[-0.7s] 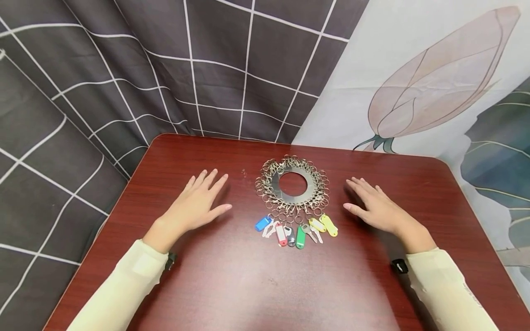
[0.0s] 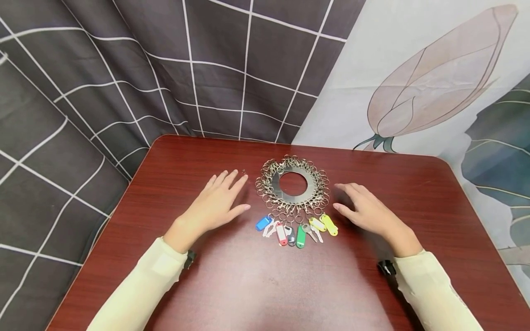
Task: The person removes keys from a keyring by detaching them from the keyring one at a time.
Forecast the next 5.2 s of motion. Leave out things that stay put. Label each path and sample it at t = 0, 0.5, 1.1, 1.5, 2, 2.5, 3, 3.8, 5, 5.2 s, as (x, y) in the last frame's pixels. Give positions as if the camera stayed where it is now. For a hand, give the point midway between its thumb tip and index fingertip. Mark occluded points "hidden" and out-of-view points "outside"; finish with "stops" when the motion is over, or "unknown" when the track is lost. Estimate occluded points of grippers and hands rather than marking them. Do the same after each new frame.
yellow key tag: (329, 225) (329, 225) (329, 225) (329, 225) (330, 226) (329, 226) (322, 223) hidden (313, 208) (313, 208)
left hand: (251, 191) (264, 195) (281, 202) (289, 206) (302, 208) (311, 209) (317, 209) (314, 198) stops
right hand: (339, 196) (334, 206) (329, 213) (327, 214) (327, 213) stops

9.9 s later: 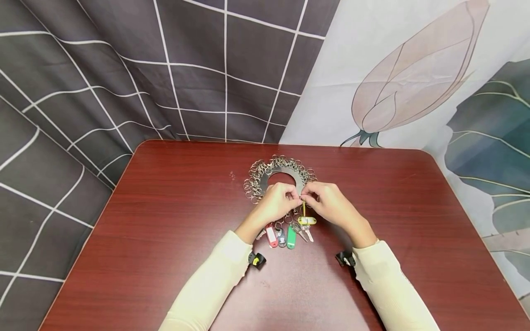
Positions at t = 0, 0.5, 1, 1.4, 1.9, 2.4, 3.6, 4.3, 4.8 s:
yellow key tag: (304, 209) (304, 210) (307, 209) (309, 201) (317, 196) (327, 188) (348, 172) (376, 163) hidden
left hand: (303, 204) (303, 204) (303, 205) (306, 208) (309, 212) (309, 213) (289, 209) (261, 204) (253, 200)
right hand: (305, 198) (305, 199) (306, 198) (312, 193) (324, 188) (337, 179) (361, 165) (386, 155) (370, 157)

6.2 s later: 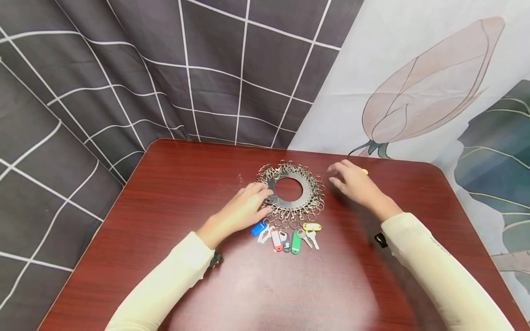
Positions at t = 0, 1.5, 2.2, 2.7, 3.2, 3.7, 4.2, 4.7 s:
silver key with yellow, white-labelled tag: (312, 229) (312, 230) (311, 222) (308, 216) (307, 211) (308, 211) (306, 210) (304, 208)
left hand: (275, 202) (303, 221) (306, 223) (305, 216) (303, 211) stops
right hand: (334, 176) (317, 224) (316, 215) (316, 211) (316, 206) (313, 206) (310, 204) (309, 203)

